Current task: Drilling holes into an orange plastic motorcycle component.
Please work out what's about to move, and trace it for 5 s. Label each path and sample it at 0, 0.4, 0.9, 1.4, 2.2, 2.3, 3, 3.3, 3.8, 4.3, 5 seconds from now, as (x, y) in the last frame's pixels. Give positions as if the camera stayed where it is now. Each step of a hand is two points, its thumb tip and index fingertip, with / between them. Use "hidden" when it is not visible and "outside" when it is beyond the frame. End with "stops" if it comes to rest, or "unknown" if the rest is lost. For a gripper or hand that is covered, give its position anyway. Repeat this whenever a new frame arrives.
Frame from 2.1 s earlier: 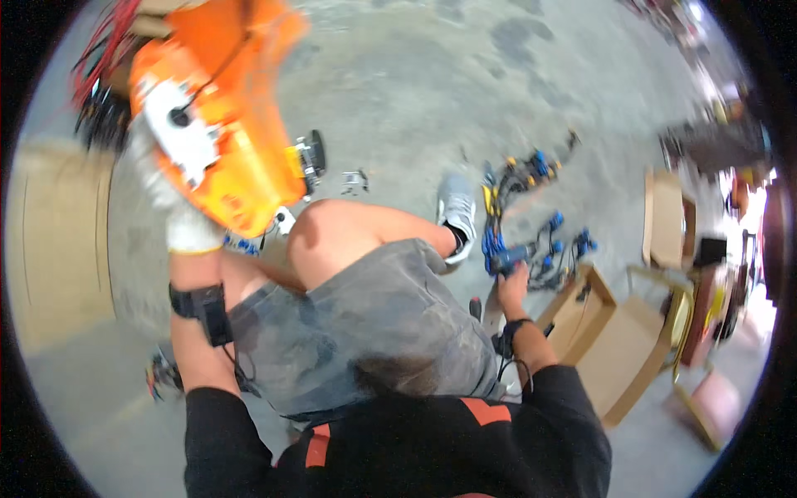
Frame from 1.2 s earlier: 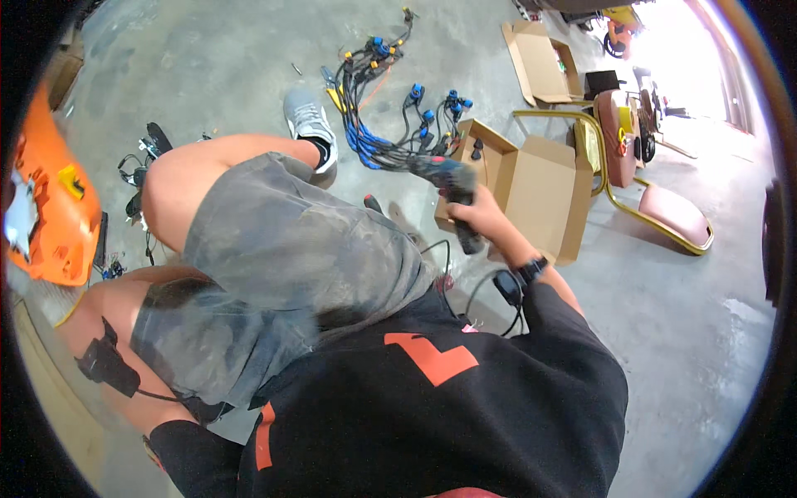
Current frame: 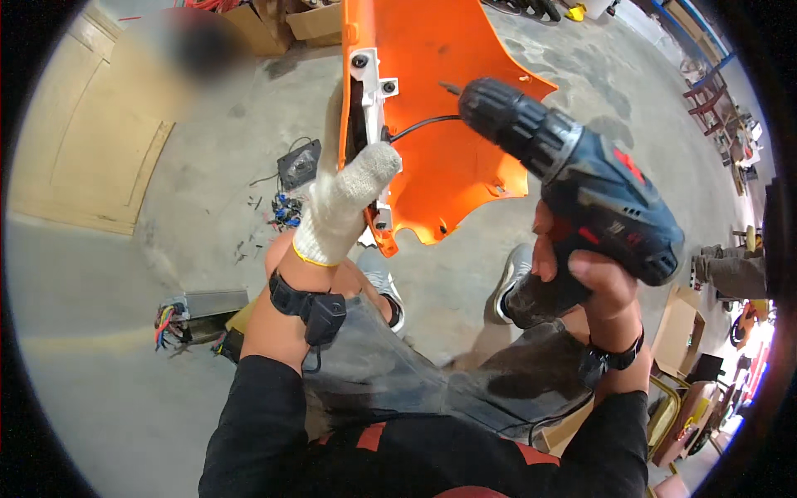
orange plastic fairing panel with white light unit: (430, 118) (454, 119) (470, 113) (476, 106) (466, 104) (473, 112) (391, 156) (391, 156) (391, 156) (389, 126) (419, 28)
blue and black cordless drill: (579, 187) (578, 187) (583, 180) (586, 183) (586, 189) (585, 190) (571, 176) (572, 171) (594, 162) (614, 178) (618, 165)
left hand: (383, 151)/(382, 134) (428, 156)/(435, 149) (455, 146)/(421, 75) (464, 138)/(424, 58) (445, 139)/(421, 63) (438, 139)/(424, 63) (411, 119)/(408, 75) (376, 118)/(374, 126) (339, 183)/(331, 192) (325, 169)/(318, 179) (331, 62)/(337, 59)
right hand: (578, 263)/(544, 190) (551, 273)/(533, 195) (558, 252)/(545, 186) (563, 252)/(549, 184) (557, 252)/(548, 209) (557, 252)/(548, 212) (557, 223)/(533, 187) (566, 202)/(541, 153) (587, 175)/(571, 151) (611, 192)/(610, 190) (604, 167)/(595, 155)

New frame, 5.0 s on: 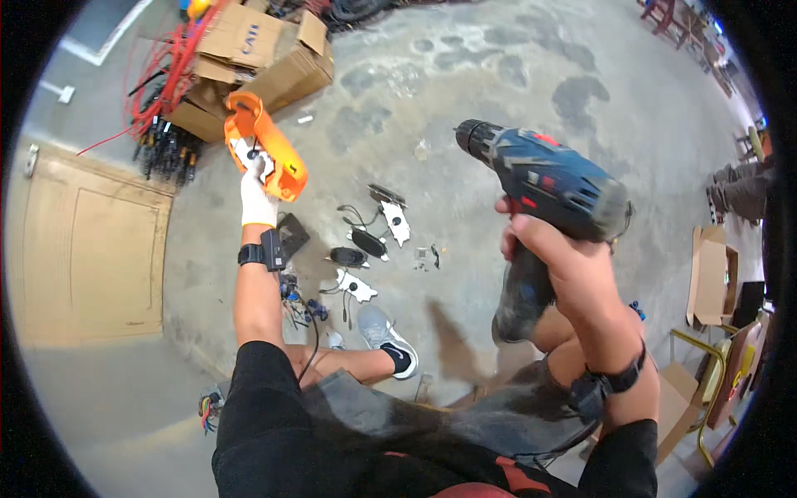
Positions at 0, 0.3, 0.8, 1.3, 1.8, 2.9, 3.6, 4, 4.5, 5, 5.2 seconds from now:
orange plastic fairing panel with white light unit: (265, 147) (194, 164) (349, 231) (373, 229) (373, 224) (347, 231) (350, 226) (346, 225) (345, 229) (340, 236) (338, 236)
blue and black cordless drill: (545, 199) (497, 192) (537, 193) (537, 226) (518, 219) (458, 295) (453, 304) (453, 303) (452, 300) (459, 310) (460, 310)
left hand: (259, 157)/(265, 149) (191, 186)/(190, 148) (285, 326)/(302, 241) (301, 313)/(336, 251) (312, 299)/(332, 284) (349, 280)/(280, 200) (350, 279)/(280, 197) (350, 280)/(277, 198) (349, 282)/(282, 196) (348, 286)/(280, 211) (348, 282)/(271, 208)
right hand: (521, 216)/(513, 193) (452, 216)/(450, 147) (476, 232)/(477, 149) (472, 261)/(476, 194) (458, 253)/(463, 198) (438, 370)/(423, 295) (435, 383)/(428, 302) (438, 382)/(424, 304) (434, 381)/(421, 307) (441, 385)/(430, 319) (442, 384)/(430, 314)

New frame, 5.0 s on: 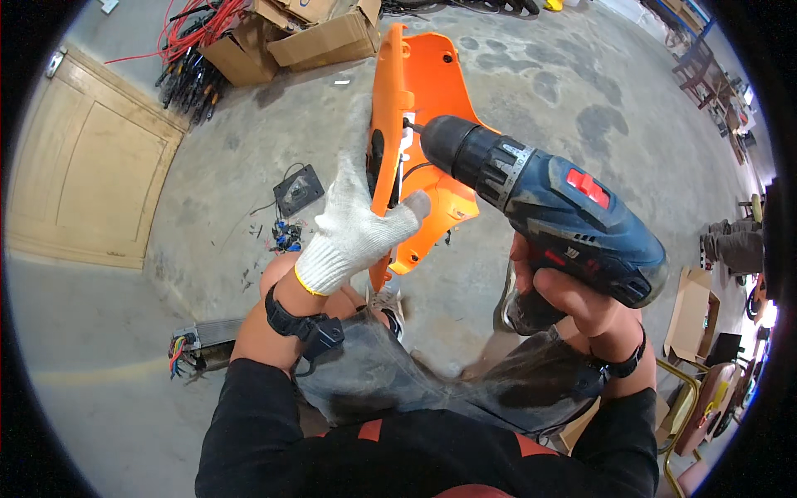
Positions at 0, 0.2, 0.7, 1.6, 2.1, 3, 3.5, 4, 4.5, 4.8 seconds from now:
orange plastic fairing panel with white light unit: (418, 154) (418, 153) (419, 154) (423, 157) (334, 157) (329, 212) (345, 153) (398, 144) (420, 170) (428, 166)
blue and black cordless drill: (557, 209) (559, 209) (560, 211) (564, 204) (543, 223) (474, 265) (525, 160) (531, 183) (508, 201) (518, 197)
left hand: (420, 201)/(366, 116) (419, 198)/(361, 108) (419, 196)/(363, 107) (417, 189)/(370, 111) (313, 117)/(289, 91) (280, 135)/(253, 121) (328, 123)/(302, 95) (377, 157)/(376, 120) (414, 179)/(402, 109) (425, 185)/(393, 107)
right hand: (535, 282)/(520, 225) (537, 279)/(521, 219) (540, 278)/(522, 220) (554, 277)/(528, 209) (539, 261)/(523, 219) (469, 268)/(469, 266) (516, 173)/(509, 164) (508, 227)/(496, 193) (481, 250)/(476, 222) (488, 245)/(480, 218)

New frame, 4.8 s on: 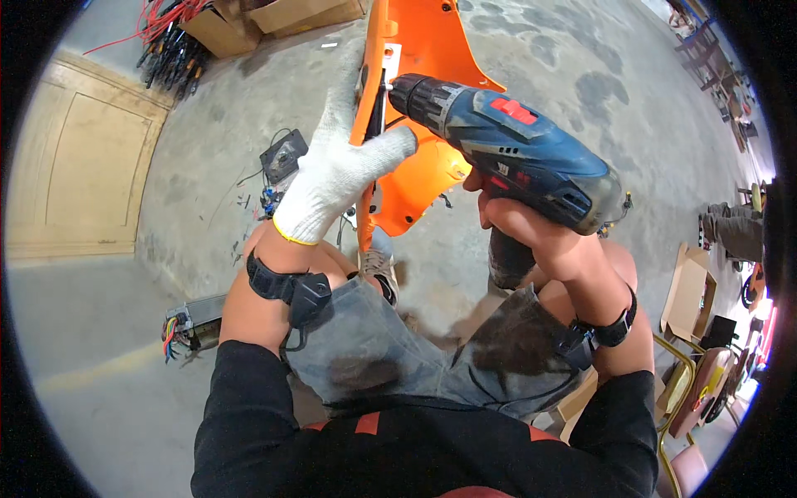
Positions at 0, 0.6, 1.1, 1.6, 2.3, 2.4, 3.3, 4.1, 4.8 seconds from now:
orange plastic fairing panel with white light unit: (417, 118) (411, 118) (406, 117) (402, 122) (358, 167) (350, 171) (189, 193) (180, 217) (180, 241)
blue and black cordless drill: (521, 152) (520, 153) (522, 154) (517, 161) (513, 200) (510, 199) (412, 256) (397, 276) (397, 276)
left hand: (414, 139)/(377, 56) (409, 137)/(364, 45) (403, 135)/(365, 56) (397, 130)/(354, 47) (336, 96)/(332, 54) (329, 98)/(331, 58) (128, 183)/(138, 151) (125, 250)/(133, 231) (134, 261)/(144, 267)
right hand: (487, 205)/(478, 174) (498, 204)/(485, 174) (495, 207)/(483, 182) (499, 208)/(482, 173) (538, 224)/(513, 173) (535, 225)/(510, 175) (438, 263)/(408, 248) (400, 254)/(397, 240) (284, 190)/(288, 188)

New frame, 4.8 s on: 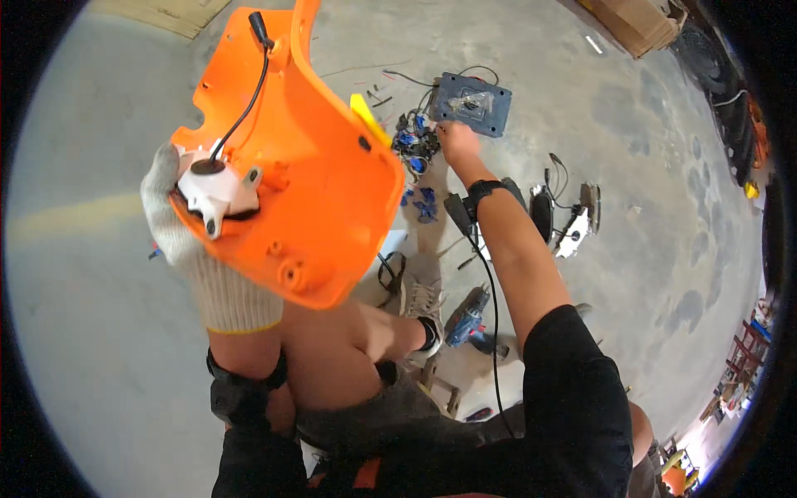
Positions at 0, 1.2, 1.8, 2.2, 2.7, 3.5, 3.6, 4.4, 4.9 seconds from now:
orange plastic fairing panel with white light unit: (293, 162) (416, 183) (423, 190) (393, 201) (599, 321) (689, 380) (694, 366) (695, 346) (689, 332)
blue and black cordless drill: (471, 324) (471, 324) (471, 324) (469, 322) (597, 468) hidden outside hidden outside
left hand: (164, 146)/(182, 170) (230, 96)/(311, 73) (211, 136)/(293, 96) (164, 159)/(234, 98) (233, 347)/(360, 49) (687, 390)/(698, 349) (688, 375)/(697, 339) (677, 350)/(688, 323) (652, 339)/(672, 317)
right hand: (436, 129)/(440, 129) (541, 269)/(536, 272) (489, 314)/(499, 286) (470, 334)/(487, 297) (583, 424)/(608, 381) outside outside outside/(573, 482) outside/(577, 477)

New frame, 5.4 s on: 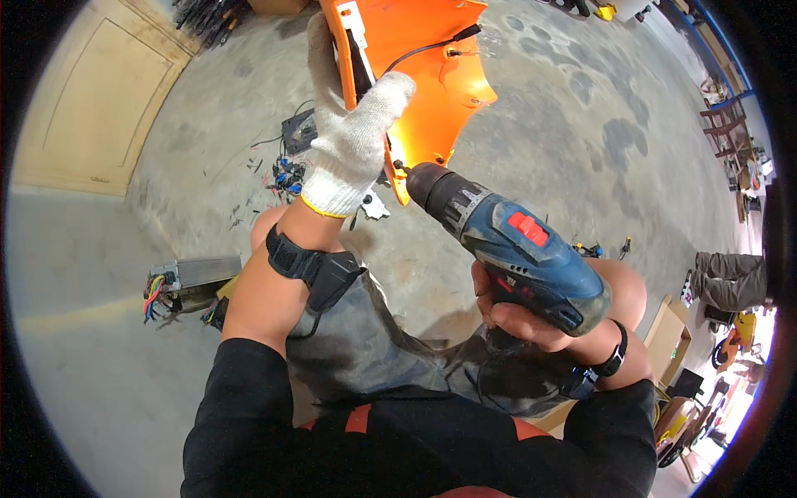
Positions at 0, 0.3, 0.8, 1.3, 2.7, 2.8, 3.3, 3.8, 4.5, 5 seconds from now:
orange plastic fairing panel with white light unit: (413, 75) (413, 72) (411, 77) (389, 111) (450, 113) (456, 114) (453, 110) (454, 111) (453, 106) (410, 111)
blue and black cordless drill: (517, 251) (518, 253) (533, 249) (556, 227) (531, 246) (524, 251) (525, 246) (523, 252) (529, 250) (546, 246)
left hand: (373, 109)/(384, 92) (373, 113)/(382, 94) (383, 82)/(395, 66) (354, 68)/(368, 54) (413, 151)/(419, 127) (419, 155)/(432, 127) (410, 160)/(427, 132) (415, 143)/(429, 114) (408, 152)/(428, 125) (379, 81)/(390, 75)
right hand: (492, 315)/(478, 276) (492, 316)/(480, 283) (507, 317)/(488, 260) (528, 291)/(512, 255) (499, 305)/(489, 265) (494, 304)/(485, 278) (498, 313)/(477, 268) (492, 308)/(485, 283) (497, 312)/(487, 272) (509, 310)/(501, 266)

